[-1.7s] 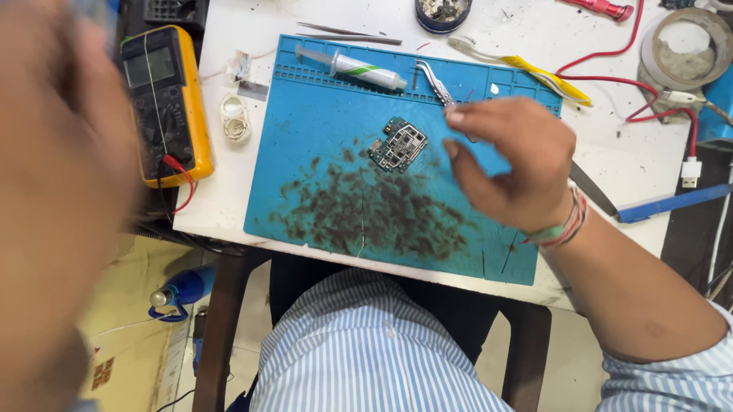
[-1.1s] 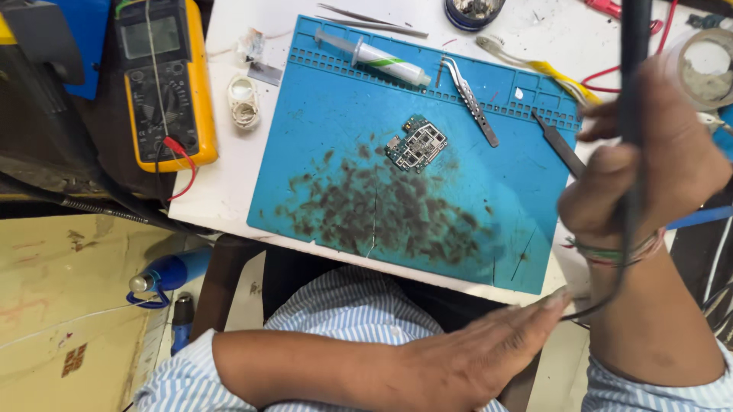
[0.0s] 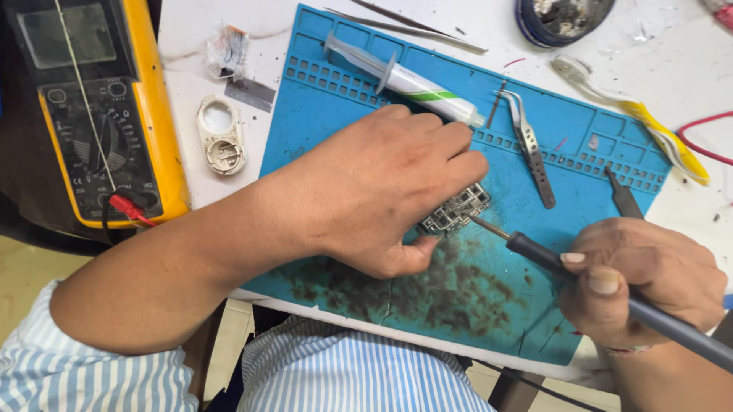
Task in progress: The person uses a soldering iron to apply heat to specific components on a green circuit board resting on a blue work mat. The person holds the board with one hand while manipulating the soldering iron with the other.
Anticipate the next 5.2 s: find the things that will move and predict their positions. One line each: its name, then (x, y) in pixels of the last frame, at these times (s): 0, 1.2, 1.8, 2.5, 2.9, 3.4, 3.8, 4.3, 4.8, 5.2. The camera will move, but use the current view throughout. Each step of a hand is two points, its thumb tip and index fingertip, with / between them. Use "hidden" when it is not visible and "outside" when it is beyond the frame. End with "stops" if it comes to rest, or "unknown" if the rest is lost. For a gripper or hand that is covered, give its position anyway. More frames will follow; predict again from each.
small green circuit board: (454, 207) (438, 189) (430, 181) (419, 172) (413, 167) (407, 163) (399, 156) (396, 153) stops
soldering iron with dark grey handle: (596, 286) (576, 272) (565, 263) (553, 251) (550, 247) (544, 239) (537, 232) (532, 225) stops
left hand: (423, 241)/(458, 179) (420, 230)/(451, 168) (415, 223)/(441, 165) (410, 218)/(433, 160) (408, 216)/(427, 157) (401, 211)/(421, 155) (398, 206)/(415, 150) stops
right hand: (606, 251)/(604, 266) (571, 241)/(589, 267) (559, 233)/(575, 255) (538, 226)/(562, 244) (536, 223)/(558, 240) (528, 214)/(549, 231) (520, 214)/(544, 226) (515, 206)/(537, 218) stops

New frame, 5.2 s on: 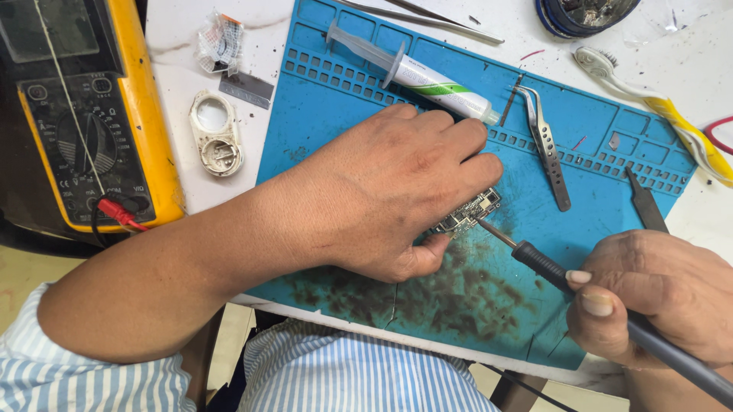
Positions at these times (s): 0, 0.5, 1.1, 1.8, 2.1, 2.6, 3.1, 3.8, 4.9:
soldering iron with dark grey handle: (597, 296) (609, 299) (607, 294) (604, 292) (603, 294) (593, 303) (542, 327) (581, 313) (581, 311)
left hand: (432, 238)/(469, 179) (427, 244)/(483, 167) (437, 249)/(462, 169) (439, 253)/(462, 171) (439, 254)/(464, 173) (439, 251)/(460, 172) (448, 252)/(457, 174) stops
right hand: (580, 275)/(604, 291) (603, 275)/(616, 285) (606, 268)/(618, 284) (600, 263)/(613, 283) (602, 264)/(612, 280) (572, 288)/(589, 291) (518, 330)/(544, 312) (556, 298)/(583, 294) (555, 301)/(584, 291)

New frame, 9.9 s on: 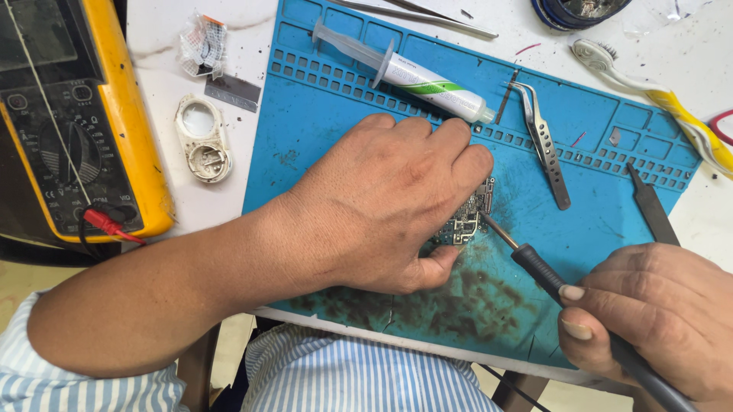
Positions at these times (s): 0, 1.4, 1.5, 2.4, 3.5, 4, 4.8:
soldering iron with dark grey handle: (581, 311) (589, 307) (591, 307) (589, 305) (595, 308) (646, 284) (713, 210)
left hand: (445, 254)/(456, 176) (437, 252)/(465, 180) (436, 251)/(463, 179) (437, 251)/(464, 179) (434, 253)/(461, 178) (448, 248)/(436, 170) (416, 235)/(459, 187)
right hand: (553, 300)/(584, 292) (575, 289)/(592, 287) (573, 290)/(593, 289) (572, 286)/(589, 285) (580, 293)/(602, 290) (714, 305)/(666, 274) (718, 262)/(670, 237)

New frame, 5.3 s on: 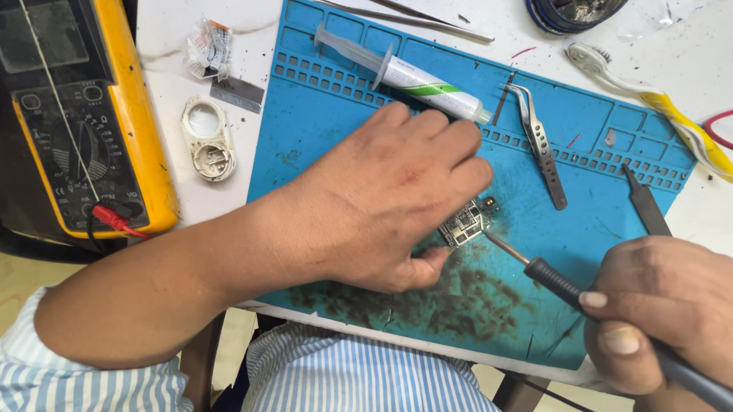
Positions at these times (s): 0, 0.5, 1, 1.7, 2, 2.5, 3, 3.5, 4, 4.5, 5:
soldering iron with dark grey handle: (607, 312) (587, 321) (591, 318) (590, 325) (587, 324) (582, 317) (575, 314) (573, 312) (573, 317) stops
right hand: (609, 312)/(612, 296) (574, 311)/(580, 299) (578, 310)/(585, 300) (577, 311)/(586, 306) (575, 308)/(582, 305) (562, 308)/(574, 294) (554, 298)/(568, 289) (550, 300)/(562, 288) (550, 306)/(563, 291) (541, 306)/(560, 289) (542, 313)/(561, 296)

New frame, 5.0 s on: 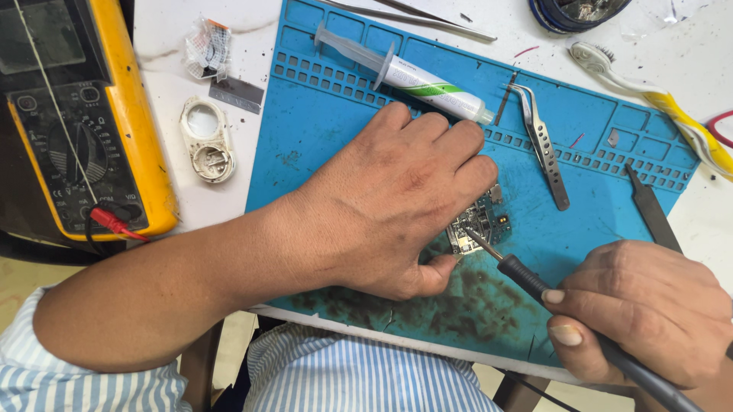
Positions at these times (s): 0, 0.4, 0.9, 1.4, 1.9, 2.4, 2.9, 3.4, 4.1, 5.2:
soldering iron with dark grey handle: (573, 317) (572, 318) (570, 319) (557, 326) (552, 330) (552, 329) (553, 331) (557, 333) (573, 344) (564, 338)
right hand: (545, 312)/(563, 295) (545, 306)/(562, 293) (543, 309)/(562, 296) (521, 316)/(543, 305) (524, 318)/(543, 307) (521, 313)/(541, 306) (521, 314)/(539, 305) (522, 320)/(544, 308) (549, 325)/(565, 317) (533, 325)/(550, 314)

